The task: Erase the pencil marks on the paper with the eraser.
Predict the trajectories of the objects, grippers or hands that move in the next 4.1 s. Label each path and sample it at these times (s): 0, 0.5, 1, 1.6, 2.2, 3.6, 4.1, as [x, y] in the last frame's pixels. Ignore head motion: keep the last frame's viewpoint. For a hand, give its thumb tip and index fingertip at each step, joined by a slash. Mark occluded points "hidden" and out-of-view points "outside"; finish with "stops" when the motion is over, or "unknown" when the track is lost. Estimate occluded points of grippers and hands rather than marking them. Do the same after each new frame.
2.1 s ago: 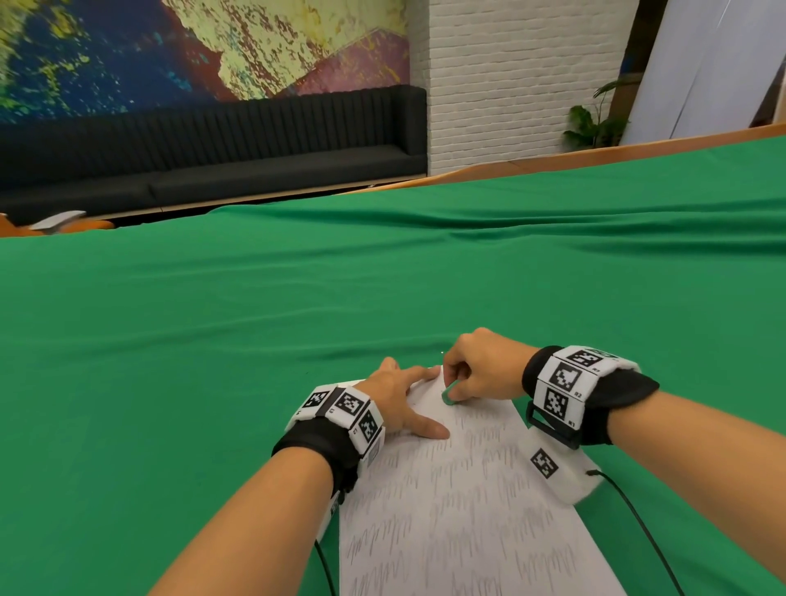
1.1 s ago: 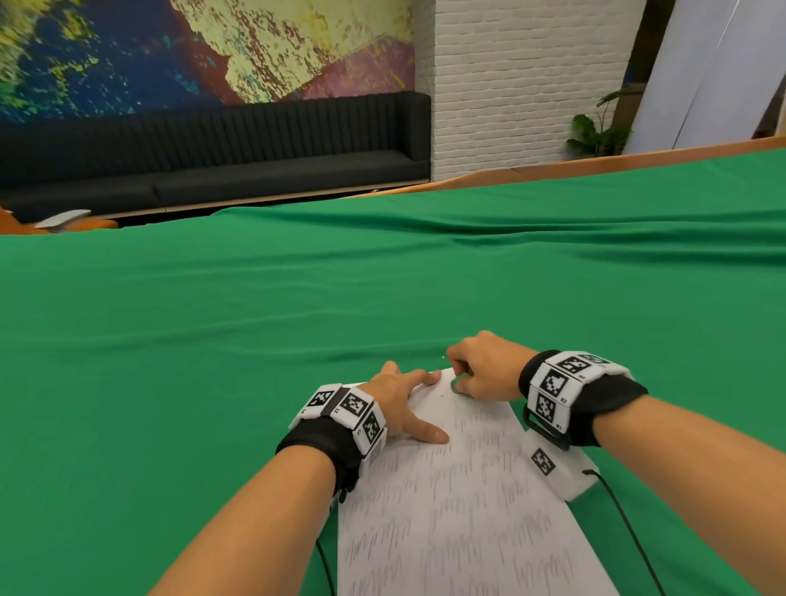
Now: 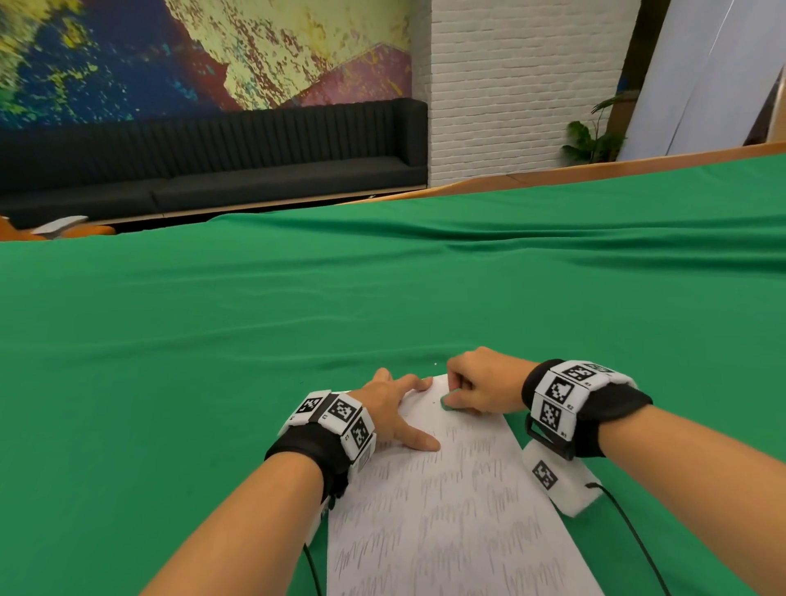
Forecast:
small green eraser: [446, 402] [461, 386] [445, 405] [467, 383] hidden [452, 386] [478, 380]
right hand: [441, 399]/[457, 393] [457, 383]/[473, 380] [446, 400]/[459, 398] [468, 377]/[484, 379] [485, 373]/[498, 377] [453, 385]/[473, 389] [476, 374]/[499, 378]

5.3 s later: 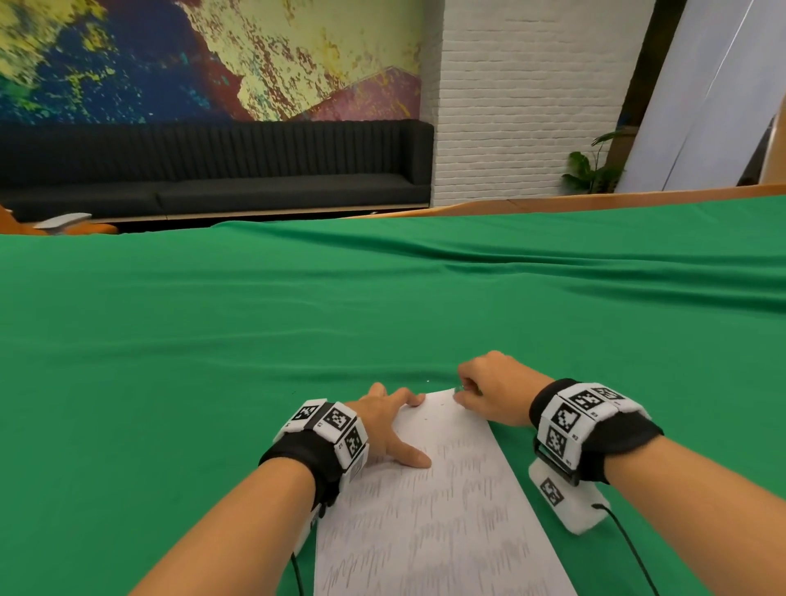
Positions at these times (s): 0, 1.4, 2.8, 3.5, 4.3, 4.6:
small green eraser: [458, 393] [338, 442] [324, 482] [330, 471] [334, 476] [341, 469]
left hand: [429, 465]/[419, 400] [334, 519]/[349, 416] [330, 516]/[344, 418] [330, 518]/[347, 418] [330, 519]/[340, 416] [330, 519]/[340, 415]
right hand: [456, 393]/[479, 397] [338, 440]/[343, 444] [321, 471]/[333, 470] [321, 472]/[333, 465] [328, 472]/[342, 471] [337, 463]/[351, 463]

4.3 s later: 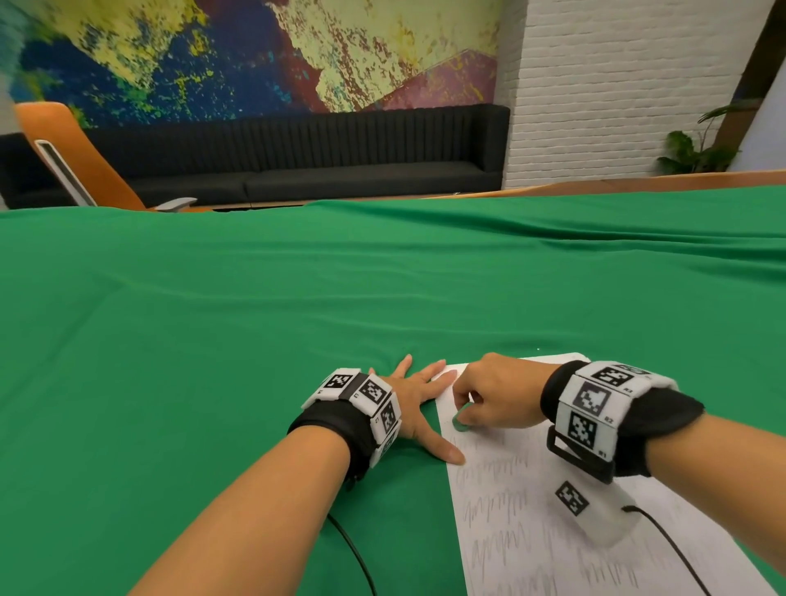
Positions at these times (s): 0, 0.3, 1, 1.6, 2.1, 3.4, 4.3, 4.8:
small green eraser: [461, 420] [466, 415] [473, 401] [475, 411] [477, 405] [480, 426] [479, 421] [496, 408]
right hand: [454, 416]/[469, 417] [462, 409]/[477, 411] [469, 398]/[486, 401] [471, 407]/[491, 411] [473, 400]/[490, 405] [478, 422]/[495, 424] [471, 411]/[491, 414] [489, 404]/[514, 406]

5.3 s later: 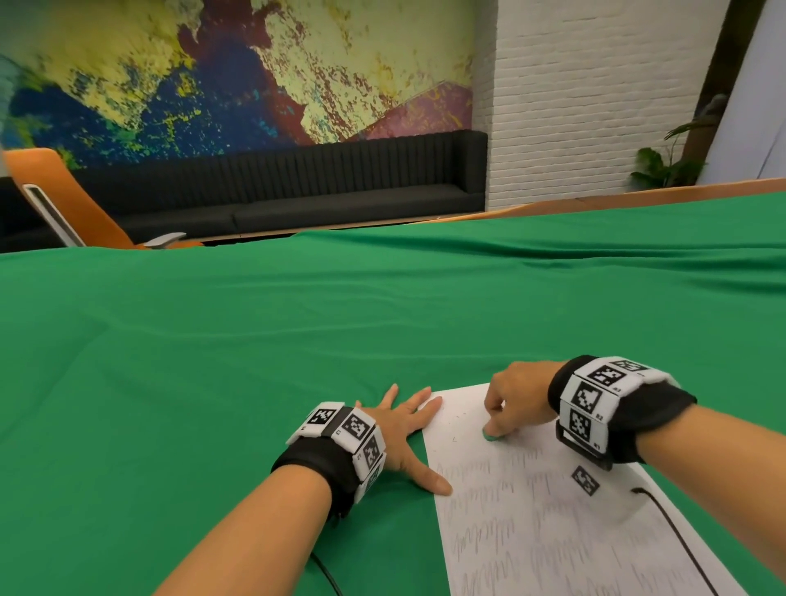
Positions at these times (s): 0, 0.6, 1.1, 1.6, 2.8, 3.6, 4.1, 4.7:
small green eraser: [489, 434] [483, 418] [452, 422] [463, 435] hidden [662, 514] [676, 555] [593, 453]
white paper sheet with pencil scribbles: [544, 504] [544, 504] [544, 504] [544, 504] [576, 467] [554, 494] [555, 514] [549, 514]
left hand: [442, 493]/[441, 398] [443, 490]/[441, 398] [444, 492]/[441, 398] [444, 491]/[442, 399] [508, 590]/[450, 516] outside/[460, 472] [439, 495]/[423, 490] [524, 539]/[473, 427]
right hand: [482, 432]/[507, 430] [479, 407]/[508, 415] [450, 420]/[488, 425] [461, 441]/[500, 439] [614, 460]/[661, 496] [653, 513]/[713, 561] [663, 559]/outside [584, 463]/[630, 493]

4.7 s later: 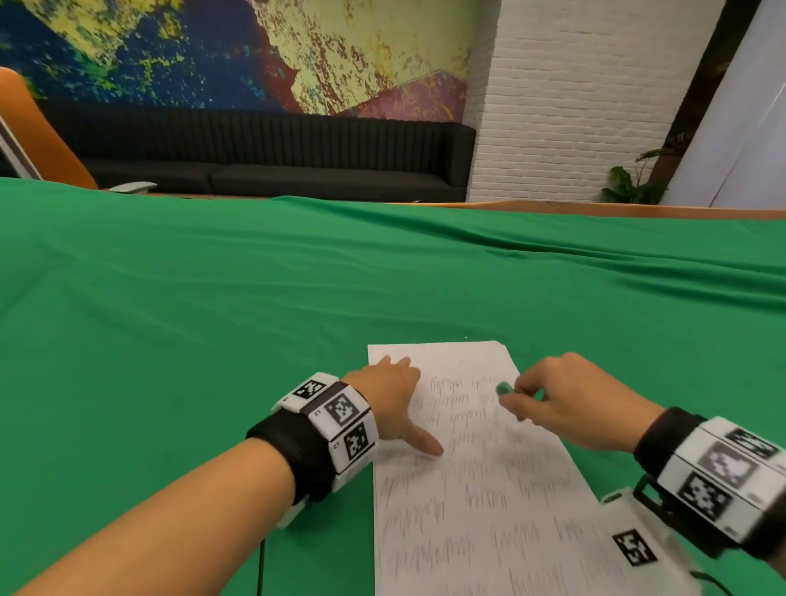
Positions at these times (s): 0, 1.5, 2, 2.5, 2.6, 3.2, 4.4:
small green eraser: [505, 390] [444, 377] [435, 389] [450, 380] [452, 374] [463, 373] [465, 377]
left hand: [442, 453]/[416, 371] [427, 438]/[424, 357] stops
right hand: [497, 395]/[528, 421] [436, 375]/[449, 372] [431, 383]/[452, 381] [445, 379]/[466, 378] [445, 374]/[463, 374] [454, 373]/[471, 373] [461, 375]/[485, 374]

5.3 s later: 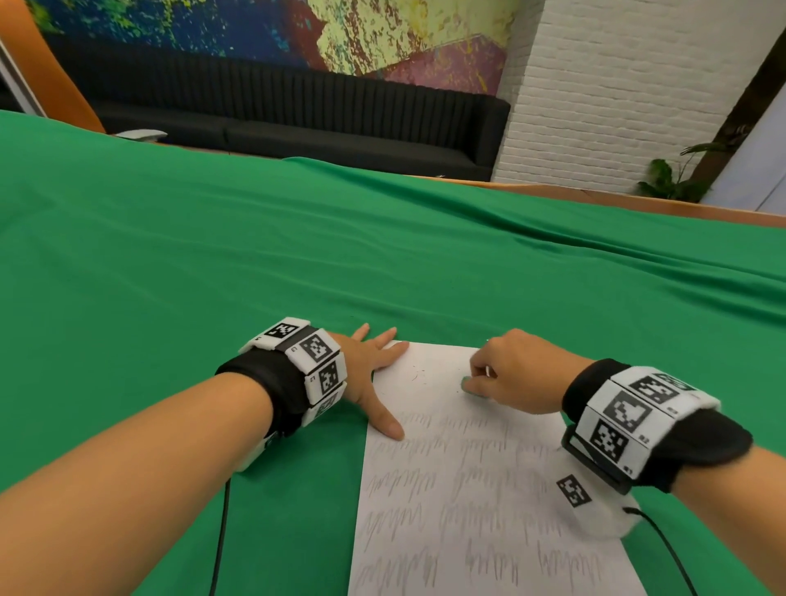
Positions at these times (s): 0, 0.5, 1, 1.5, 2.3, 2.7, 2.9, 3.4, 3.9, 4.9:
small green eraser: [465, 386] [449, 392] [452, 397] [462, 394] [440, 385] [432, 388] [471, 397] [471, 398] [450, 390] [446, 384]
right hand: [462, 379]/[488, 392] [442, 385]/[468, 390] [448, 392]/[466, 404] [456, 389]/[481, 398] [435, 374]/[456, 381] [426, 378]/[450, 388] [463, 389]/[493, 396] [461, 392]/[488, 393] [441, 381]/[464, 388] [440, 376]/[460, 382]

